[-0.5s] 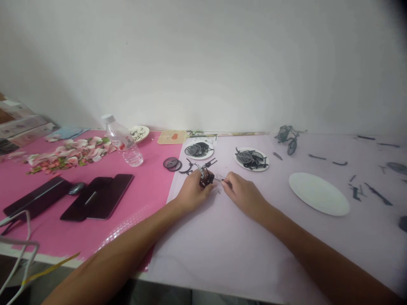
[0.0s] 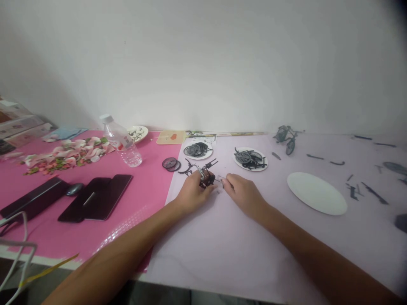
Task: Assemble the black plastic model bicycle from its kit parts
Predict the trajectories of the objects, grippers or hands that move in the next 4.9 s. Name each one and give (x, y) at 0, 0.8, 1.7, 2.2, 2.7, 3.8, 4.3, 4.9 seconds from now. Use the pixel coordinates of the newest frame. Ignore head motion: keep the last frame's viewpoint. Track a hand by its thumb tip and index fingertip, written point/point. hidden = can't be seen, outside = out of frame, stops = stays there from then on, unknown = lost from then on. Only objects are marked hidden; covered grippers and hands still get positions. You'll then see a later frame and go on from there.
black model bicycle frame: (207, 175) (203, 174) (205, 175) (205, 174) (207, 172) (214, 172) (187, 154) (184, 154)
left hand: (215, 185)/(213, 181) (215, 181)/(210, 174) (220, 184)/(214, 176) (218, 181)/(211, 172) (219, 184)/(212, 170) (219, 183)/(214, 177) (197, 162)/(191, 158) (191, 162)/(187, 158)
right hand: (224, 180)/(231, 190) (227, 175)/(228, 178) (222, 180)/(221, 173) (220, 182)/(219, 178) (220, 184)/(221, 185) (220, 185)/(223, 190) (222, 181)/(220, 178) (221, 179)/(218, 182)

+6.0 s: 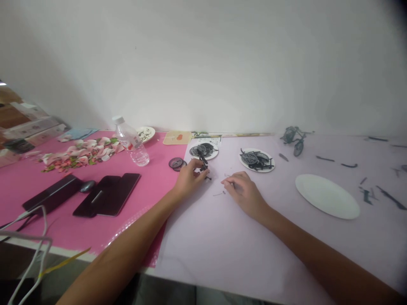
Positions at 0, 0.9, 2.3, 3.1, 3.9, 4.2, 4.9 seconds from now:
black model bicycle frame: (203, 162) (211, 165) (222, 172) (220, 173) (220, 173) (217, 171) (206, 163)
left hand: (209, 171)/(204, 167) (216, 177)/(212, 172) (225, 189)/(223, 181) (220, 183)/(219, 180) (220, 183)/(219, 180) (218, 180)/(217, 177) (210, 169)/(206, 166)
right hand: (226, 183)/(222, 185) (227, 182)/(227, 183) (228, 183)/(228, 180) (224, 185)/(229, 174) (224, 185)/(230, 173) (228, 181)/(231, 173) (230, 183)/(228, 181)

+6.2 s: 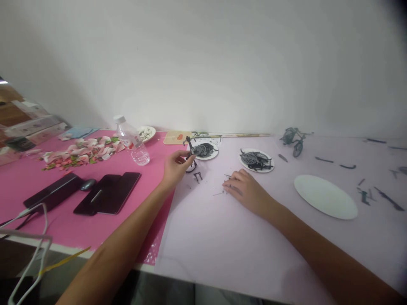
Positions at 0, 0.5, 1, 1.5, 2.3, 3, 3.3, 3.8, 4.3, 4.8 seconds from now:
black model bicycle frame: (190, 150) (190, 151) (191, 150) (188, 151) (195, 156) (199, 161) (202, 164) (204, 165) stops
left hand: (195, 155)/(192, 155) (196, 156)/(192, 156) (196, 156)/(192, 156) (192, 152)/(189, 151) (195, 154)/(193, 157) (201, 161)/(198, 162) (204, 164)/(200, 163) (202, 162)/(200, 166) (206, 170)/(203, 167) (209, 173)/(203, 169)
right hand: (226, 187)/(223, 187) (225, 190)/(226, 193) (242, 168)/(241, 171) (229, 182)/(228, 183) (242, 171)/(241, 173) (238, 173)/(239, 175) (238, 174)/(238, 176) (236, 175)/(237, 177) stops

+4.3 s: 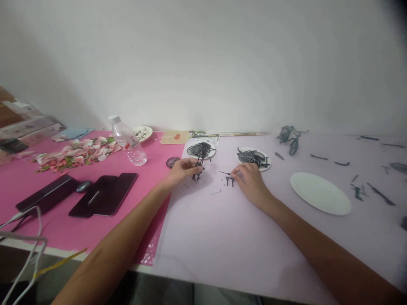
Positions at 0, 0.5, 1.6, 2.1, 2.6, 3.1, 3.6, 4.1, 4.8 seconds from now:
black model bicycle frame: (200, 164) (203, 164) (219, 170) (222, 169) (219, 172) (216, 173) (212, 172) stops
small thin screwdriver: (226, 173) (226, 174) (237, 172) (244, 168) (241, 171) (241, 171) (233, 169) (226, 178) (227, 180)
left hand: (202, 169)/(200, 166) (205, 172)/(200, 169) (210, 183)/(217, 167) (219, 184)/(215, 165) (214, 176)/(211, 169) (217, 180)/(217, 176) (214, 177)/(214, 173) (210, 179)/(217, 177) (211, 180)/(217, 179)
right hand: (232, 173)/(233, 176) (231, 174)/(232, 176) (223, 179)/(237, 181) (226, 175)/(241, 176) (225, 178)/(238, 178) (228, 173)/(239, 178) (237, 169)/(235, 178) (223, 180)/(219, 178) (221, 181)/(219, 182)

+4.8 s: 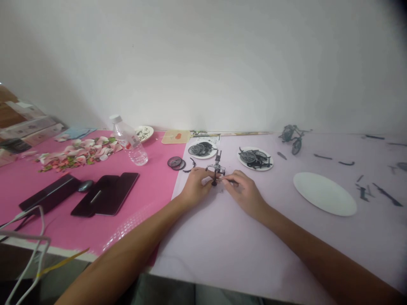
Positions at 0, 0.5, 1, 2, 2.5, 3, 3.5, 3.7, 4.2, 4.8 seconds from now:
small thin screwdriver: (229, 180) (226, 181) (225, 180) (225, 181) (225, 180) (227, 179) (235, 174) (242, 166) (239, 169) (239, 168)
left hand: (213, 180)/(219, 178) (212, 180)/(218, 181) (210, 181)/(218, 179) (210, 181)/(219, 179) (209, 180)/(218, 179) (209, 179)/(217, 177) (209, 178)/(217, 174) (209, 175)/(215, 170) (209, 176)/(215, 172) (210, 179)/(217, 177)
right hand: (224, 181)/(221, 182) (231, 177)/(227, 175) (228, 180)/(226, 175) (231, 177)/(226, 174) (228, 180)/(227, 172) (228, 179)/(227, 171) (232, 176)/(234, 167) (243, 168)/(245, 161) (243, 170)/(243, 169) (247, 168)/(245, 169)

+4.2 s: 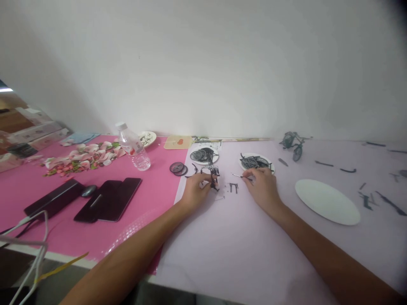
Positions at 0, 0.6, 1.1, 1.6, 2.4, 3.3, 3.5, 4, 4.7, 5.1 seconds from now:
black model bicycle frame: (213, 175) (215, 175) (215, 174) (206, 167) (188, 156) (188, 163) (189, 164) (191, 167) stops
thin metal pin: hidden hidden hidden (216, 198) hidden (197, 186) (198, 187) hidden hidden hidden
left hand: (211, 183)/(217, 179) (212, 186)/(219, 184) (211, 186)/(219, 185) (203, 175)/(210, 171) (189, 163)/(194, 159) (187, 172)/(192, 169) (188, 173)/(192, 168) (189, 174)/(194, 169) stops
right hand: (245, 177)/(244, 176) (249, 175)/(246, 175) (249, 175)/(246, 176) (243, 174)/(239, 176) (203, 179)/(200, 180) (199, 183)/(204, 187) (198, 185)/(204, 187) (190, 193)/(193, 197) (195, 202)/(188, 199) (193, 205)/(183, 202)

